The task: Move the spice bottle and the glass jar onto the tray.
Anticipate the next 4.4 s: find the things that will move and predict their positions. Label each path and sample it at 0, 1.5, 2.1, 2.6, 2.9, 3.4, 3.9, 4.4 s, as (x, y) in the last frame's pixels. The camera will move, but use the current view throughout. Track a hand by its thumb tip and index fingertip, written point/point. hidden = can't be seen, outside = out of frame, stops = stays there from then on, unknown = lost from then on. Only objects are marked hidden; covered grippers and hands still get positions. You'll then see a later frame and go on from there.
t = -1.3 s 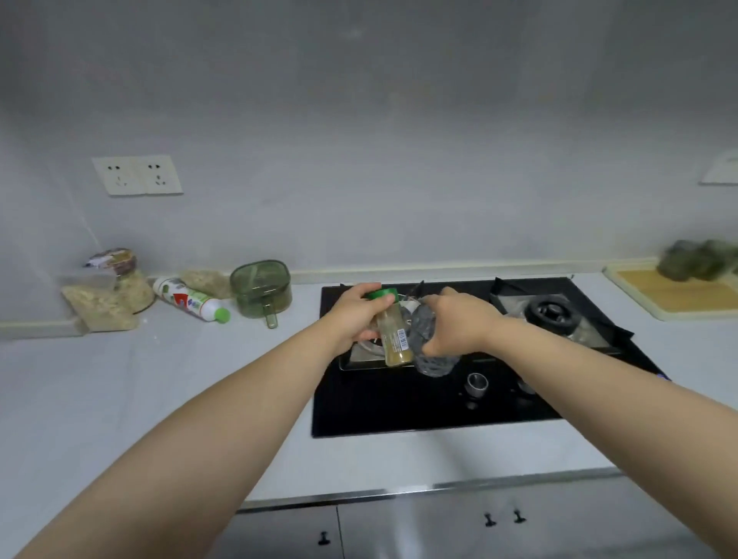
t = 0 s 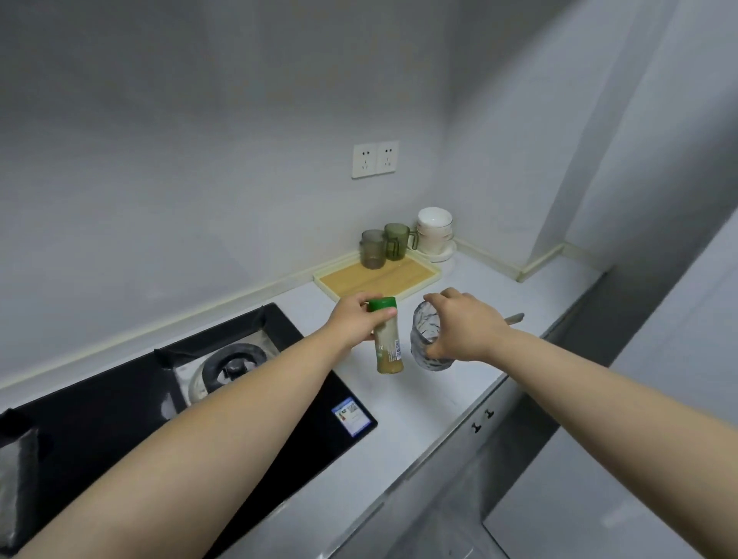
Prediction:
spice bottle with green cap: (386, 337) (380, 257) (383, 255) (403, 252) (418, 244) (435, 253) stops
gray glass jar: (430, 338) (415, 254) stops
left hand: (394, 311)/(383, 295) (381, 260)/(371, 249) (384, 258)/(376, 247) (399, 250)/(393, 240) (410, 240)/(402, 234) (399, 250)/(400, 246) (400, 252)/(405, 250) (366, 261)/(361, 250)
right hand: (415, 341)/(424, 291) (409, 255)/(413, 237) (406, 254)/(410, 238) (405, 264)/(401, 262) (418, 259)/(417, 254) (430, 263)/(436, 260) (437, 267)/(445, 270) (390, 255)/(386, 250)

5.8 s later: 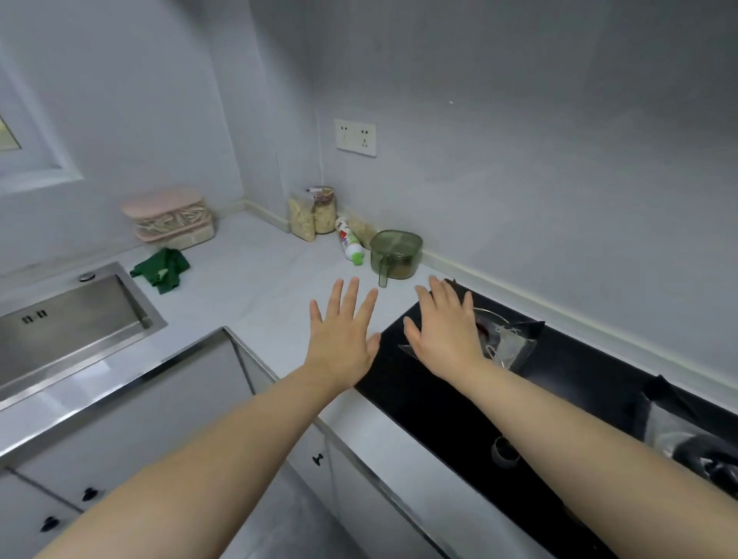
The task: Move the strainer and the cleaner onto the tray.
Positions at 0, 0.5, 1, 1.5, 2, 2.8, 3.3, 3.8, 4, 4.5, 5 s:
green translucent container with handle: (395, 255) (395, 255) (395, 255) (395, 255) (394, 249) (384, 249) (378, 238) (408, 235) (435, 245) (634, 399) outside
white cleaner bottle with green cap: (349, 241) (349, 241) (349, 241) (349, 241) (348, 240) (336, 243) (332, 238) (377, 231) (401, 240) (545, 343) outside
left hand: (377, 325)/(371, 282) (343, 266)/(340, 239) (340, 250)/(346, 231) (341, 252)/(354, 238) (347, 250)/(359, 248) (344, 246)/(355, 243) (346, 219)/(350, 211) (372, 209)/(375, 203) (397, 211)/(398, 204) (567, 307)/(569, 290) outside
right hand: (406, 314)/(419, 281) (361, 261)/(372, 243) (361, 241)/(376, 241) (381, 247)/(387, 266) (388, 248)/(380, 255) (386, 251)/(380, 258) (383, 244)/(377, 250) (417, 245)/(412, 252) (449, 258)/(442, 265) (664, 430)/(644, 432) outside

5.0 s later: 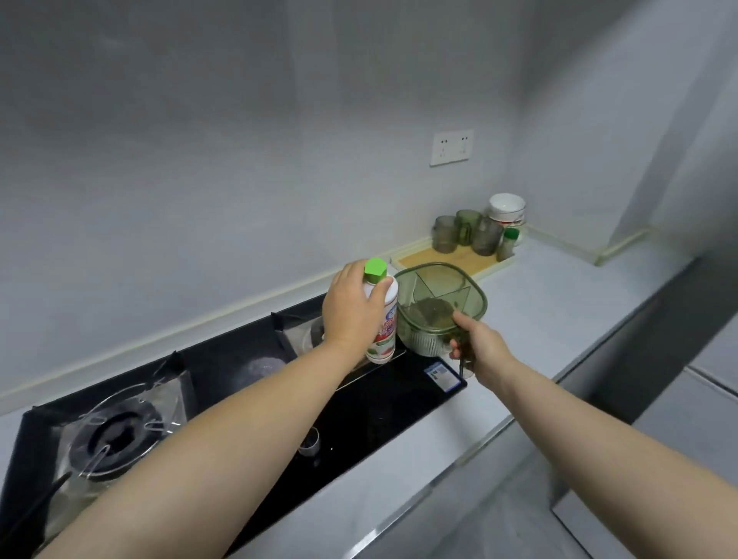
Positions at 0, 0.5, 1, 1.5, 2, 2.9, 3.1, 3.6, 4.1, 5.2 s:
green translucent container with handle: (437, 307) (472, 266) (456, 243) (440, 242) (433, 249) stops
white cleaner bottle with green cap: (381, 315) (421, 251) (429, 232) (429, 225) (425, 224) (455, 229) (473, 227) (531, 235) (570, 213) (595, 207)
left hand: (387, 275)/(377, 267) (422, 229)/(414, 227) (417, 213)/(408, 213) (415, 212)/(405, 214) (410, 214)/(399, 215) (431, 210)/(424, 216) (452, 211)/(448, 215) (519, 217)/(517, 215) (560, 201)/(555, 201) (550, 221)/(552, 219)
right hand: (451, 316)/(444, 328) (487, 272)/(482, 281) (469, 245)/(466, 255) (448, 244)/(450, 251) (441, 250)/(441, 259) (457, 249)/(450, 251) (468, 260)/(452, 251) (518, 262)/(519, 250) (557, 229)/(568, 221) (576, 230)/(581, 236)

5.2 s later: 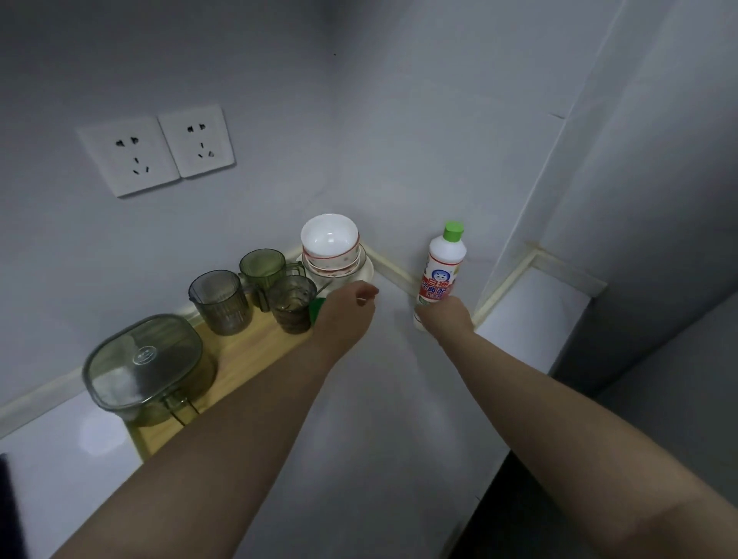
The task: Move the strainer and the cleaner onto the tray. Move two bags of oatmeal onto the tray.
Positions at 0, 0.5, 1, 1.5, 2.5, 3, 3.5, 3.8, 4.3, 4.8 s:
left hand: (368, 300)/(376, 291) (216, 372)/(203, 316) unknown
right hand: (419, 305)/(429, 309) (268, 348)/(272, 302) outside unknown

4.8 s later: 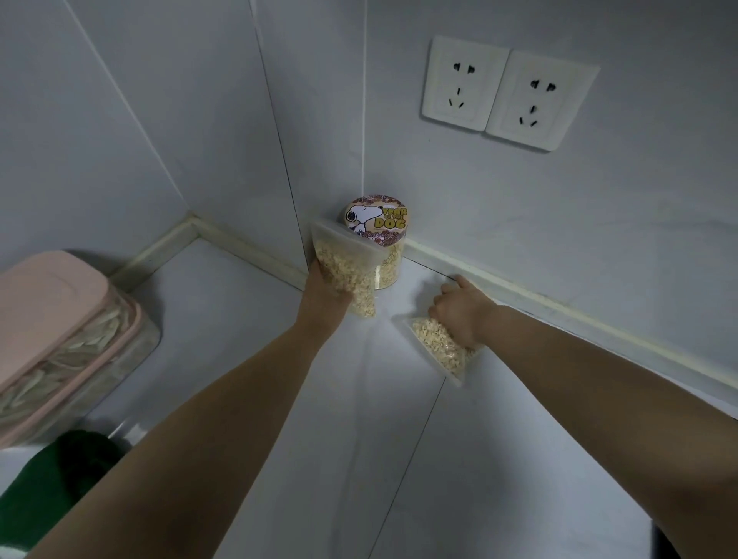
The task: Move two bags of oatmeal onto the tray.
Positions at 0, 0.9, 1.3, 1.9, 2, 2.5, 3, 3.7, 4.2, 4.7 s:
clear bag of oatmeal: (347, 269) (351, 286) (358, 296) (349, 313) (355, 321) (370, 419) outside hidden hidden hidden
clear bag of oatmeal: (444, 340) (423, 296) (430, 306) (439, 333) (447, 340) (499, 458) outside hidden hidden hidden
left hand: (351, 291)/(326, 255) (348, 309)/(329, 291) (359, 315)/(345, 301) (346, 299)/(347, 304) (346, 300)/(353, 312) (363, 406)/(372, 401) outside unknown
right hand: (458, 327)/(437, 317) (412, 310)/(417, 284) (412, 322)/(432, 308) (439, 331)/(428, 326) (443, 341)/(432, 334) (502, 480)/(489, 447) outside unknown

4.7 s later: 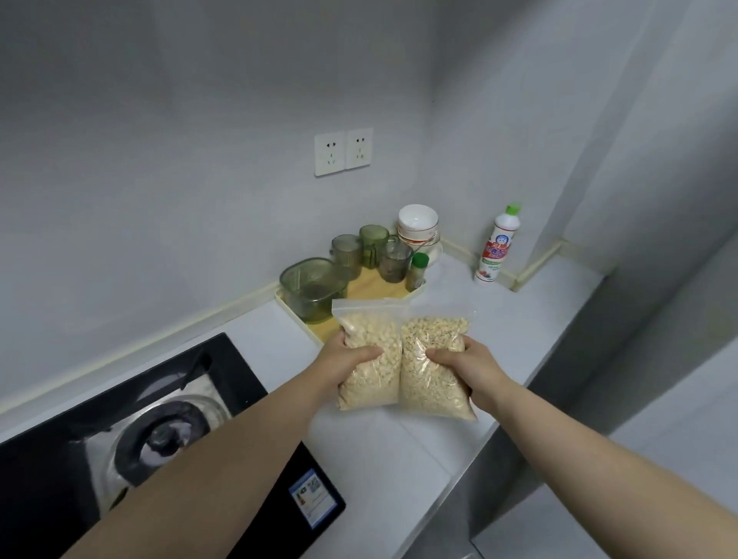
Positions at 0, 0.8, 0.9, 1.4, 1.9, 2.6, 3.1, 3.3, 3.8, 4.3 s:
clear bag of oatmeal: (370, 358) (413, 316) (411, 317) (409, 311) (380, 270) (366, 273) stops
clear bag of oatmeal: (436, 364) (451, 314) (453, 314) (448, 315) (409, 261) (384, 260) (385, 262) stops
left hand: (384, 348)/(369, 333) (409, 293)/(405, 285) (411, 288)/(405, 284) (401, 280)/(400, 284) (367, 242)/(370, 246) (358, 253)/(363, 256) (365, 253)/(368, 255) (372, 255)/(372, 256) (357, 277)/(352, 259) (223, 425)/(175, 363)
right hand: (425, 353)/(429, 343) (456, 294)/(461, 288) (457, 283)/(459, 276) (445, 284)/(445, 287) (414, 235)/(416, 239) (379, 246)/(388, 248) (390, 253)/(390, 255) (394, 251)/(391, 252) (387, 266)/(378, 249) (244, 397)/(236, 330)

